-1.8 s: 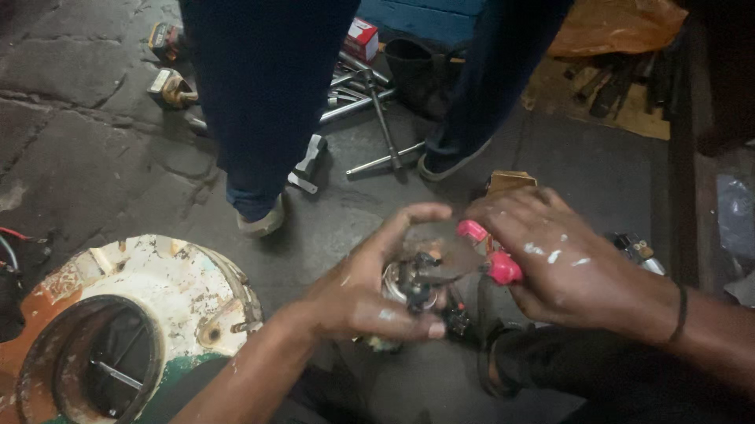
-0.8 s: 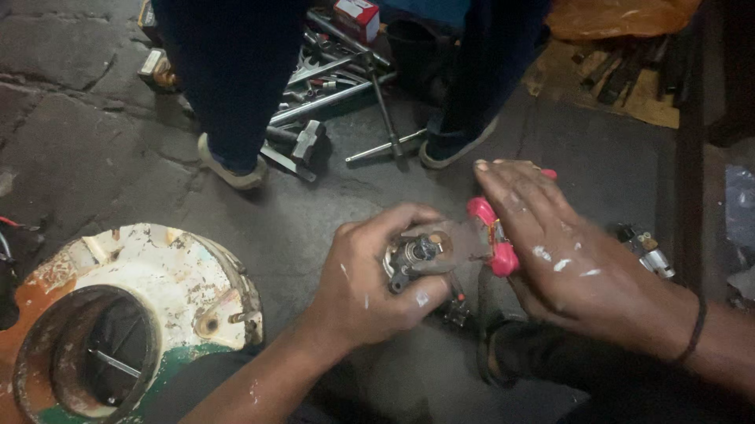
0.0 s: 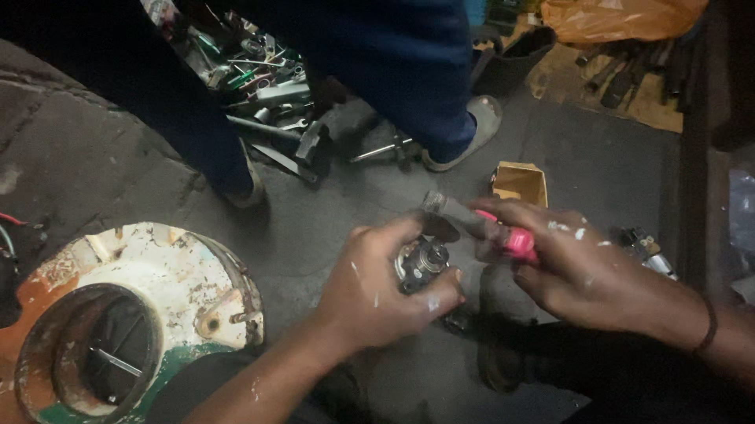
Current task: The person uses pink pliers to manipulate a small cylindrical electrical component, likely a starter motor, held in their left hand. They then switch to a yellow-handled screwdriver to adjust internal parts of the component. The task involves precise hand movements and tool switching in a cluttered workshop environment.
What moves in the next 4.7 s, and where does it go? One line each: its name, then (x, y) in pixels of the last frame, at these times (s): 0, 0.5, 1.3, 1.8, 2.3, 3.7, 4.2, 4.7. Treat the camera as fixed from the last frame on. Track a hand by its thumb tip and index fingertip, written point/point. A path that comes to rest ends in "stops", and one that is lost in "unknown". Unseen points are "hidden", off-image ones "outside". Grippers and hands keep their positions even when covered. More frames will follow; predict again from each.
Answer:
pink-handled pliers: (501, 234) (488, 256) (511, 209) (503, 209) (477, 225) (490, 232) (490, 243) (488, 239)
small cylindrical metal motor: (421, 264) (418, 260) (407, 306) (404, 287) (398, 238) (389, 249) (398, 255) (396, 256)
left hand: (456, 282)/(452, 245) (451, 277)/(452, 249) (445, 286)/(438, 240) (442, 258)/(435, 230) (424, 265)/(405, 207) (406, 285)/(413, 206) (416, 291)/(424, 208) (414, 295)/(423, 212)
right hand: (516, 270)/(463, 203) (497, 294)/(461, 250) (530, 272)/(523, 251) (523, 280)/(479, 273) (504, 310)/(472, 239) (522, 293)/(476, 215) (526, 295)/(494, 244) (505, 268)/(504, 239)

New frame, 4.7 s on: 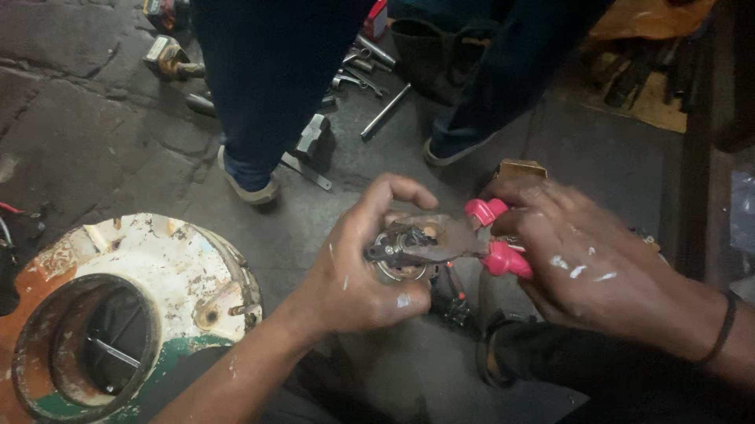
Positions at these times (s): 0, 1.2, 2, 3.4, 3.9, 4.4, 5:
pink-handled pliers: (492, 236) (506, 261) (505, 259) (500, 215) (499, 209) (456, 242) (460, 271)
small cylindrical metal motor: (400, 251) (412, 274) (407, 268) (378, 244) (372, 255) (286, 228) (237, 241)
left hand: (418, 291)/(428, 208) (457, 310)/(472, 252) (466, 306)/(467, 241) (421, 226)/(413, 211) (383, 188)/(405, 203) (266, 161)/(299, 178) (216, 187)/(248, 200)
right hand: (508, 266)/(508, 236) (524, 290)/(500, 216) (538, 310)/(503, 215) (501, 268)/(481, 220) (489, 236)/(485, 211) (448, 265)/(451, 241) (419, 242)/(436, 231)

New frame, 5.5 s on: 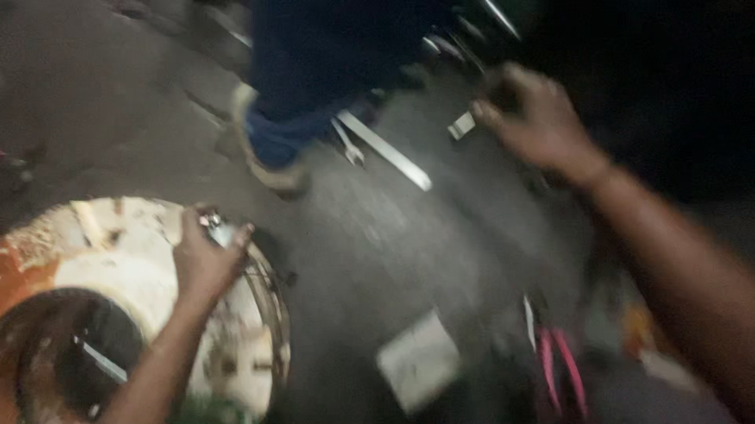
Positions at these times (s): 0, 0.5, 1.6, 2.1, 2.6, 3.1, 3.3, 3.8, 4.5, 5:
small cylindrical metal motor: (217, 230) (232, 223) (257, 229) (238, 222) (219, 211) (203, 199) (249, 224) (424, 262) (498, 404) (440, 374)
yellow screwdriver with green grip: hidden outside outside (317, 4) (352, 44) (408, 107) (519, 235) hidden outside hidden
left hand: (246, 230)/(210, 214) (246, 210)/(212, 203) (252, 221)/(238, 212) (249, 222)/(223, 206) (233, 205)/(208, 197) (225, 174)/(197, 171) (266, 197)/(236, 179) (481, 232)/(447, 160) (583, 383)/(566, 282) (494, 363)/(495, 272)
right hand: (483, 116)/(495, 92) (408, 40)/(432, 8) (347, 27)/(365, 1) (326, 44)/(342, 22) (326, 69)/(342, 48) (503, 59)/(500, 78) (685, 148)/(654, 156) unknown

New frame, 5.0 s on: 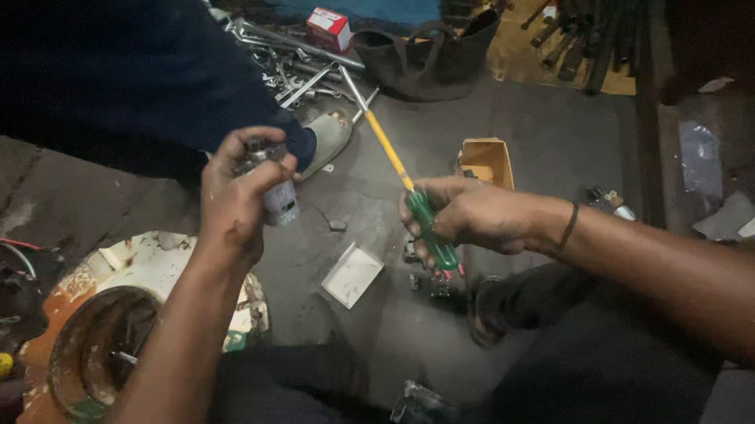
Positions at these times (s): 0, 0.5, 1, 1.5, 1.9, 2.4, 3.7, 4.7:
small cylindrical metal motor: (274, 185) (296, 187) (321, 194) (255, 196) hidden hidden (312, 224) (294, 196)
yellow screwdriver with green grip: (399, 168) (388, 168) (354, 165) (274, 152) (378, 193) (383, 215) (383, 179) (401, 172)
left hand: (287, 168)/(278, 136) (276, 125)/(312, 148) (295, 112)/(344, 144) (191, 120)/(260, 141) (366, 206)/(356, 214) (370, 236)/(368, 244) (298, 161)/(331, 193) (241, 118)/(297, 155)
right hand: (431, 241)/(403, 219) (405, 178)/(398, 206) (377, 181)/(381, 199) (446, 157)/(457, 197) (412, 207)/(381, 184) (404, 222)/(385, 210) (445, 181)/(439, 170) (442, 203)/(426, 173)

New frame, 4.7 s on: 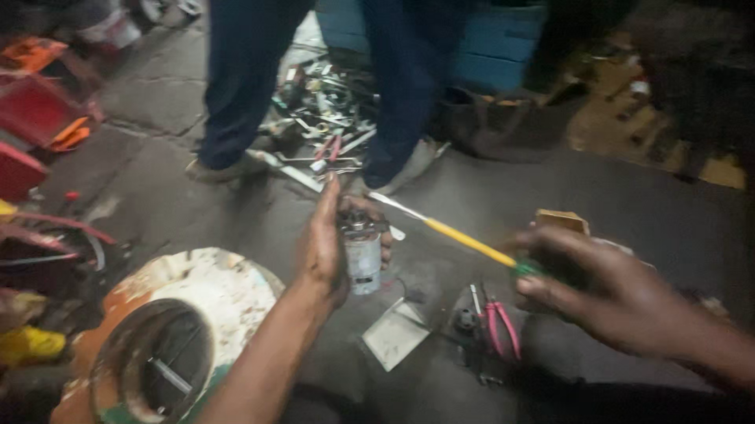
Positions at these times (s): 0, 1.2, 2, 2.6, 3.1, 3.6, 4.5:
small cylindrical metal motor: (362, 253) (372, 259) (370, 257) (372, 264) (372, 263) (372, 253) (387, 229)
yellow screwdriver with green grip: (478, 246) (475, 270) (490, 264) (489, 263) (486, 265) (491, 259) (497, 254)
left hand: (327, 170)/(372, 211) (387, 193)/(387, 215) (370, 195)/(380, 206) (377, 200)/(391, 202) (370, 184)/(388, 216) (356, 193)/(383, 193) (411, 246)/(406, 187)
right hand: (521, 291)/(505, 252) (521, 305)/(507, 280) (539, 295)/(522, 271) (540, 294)/(523, 275) (537, 291)/(511, 272) (546, 295)/(525, 271) (553, 285)/(529, 269)

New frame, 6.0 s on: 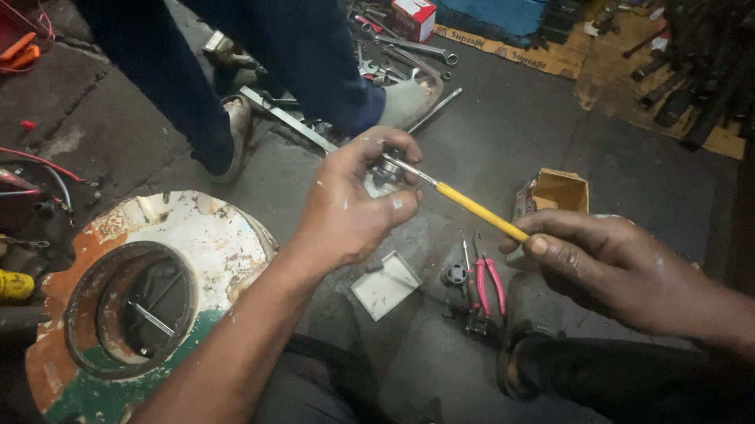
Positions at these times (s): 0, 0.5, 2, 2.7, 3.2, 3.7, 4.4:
small cylindrical metal motor: (383, 177) (389, 184) (465, 248) (450, 244) (395, 221) stops
yellow screwdriver with green grip: (487, 216) (474, 205) (495, 180) (514, 170) (540, 228) (530, 249) (501, 251)
left hand: (412, 200)/(416, 162) (416, 175)/(405, 133) (478, 273)/(482, 150) (476, 280)/(464, 203) (427, 206)/(431, 158) (427, 217)/(433, 171) (424, 199)/(421, 152)
right hand: (533, 248)/(520, 246) (508, 242)/(492, 241) (492, 251)/(478, 220) (516, 221)/(500, 215) (563, 274)/(542, 229) (577, 271)/(540, 251) (537, 285)/(506, 265)

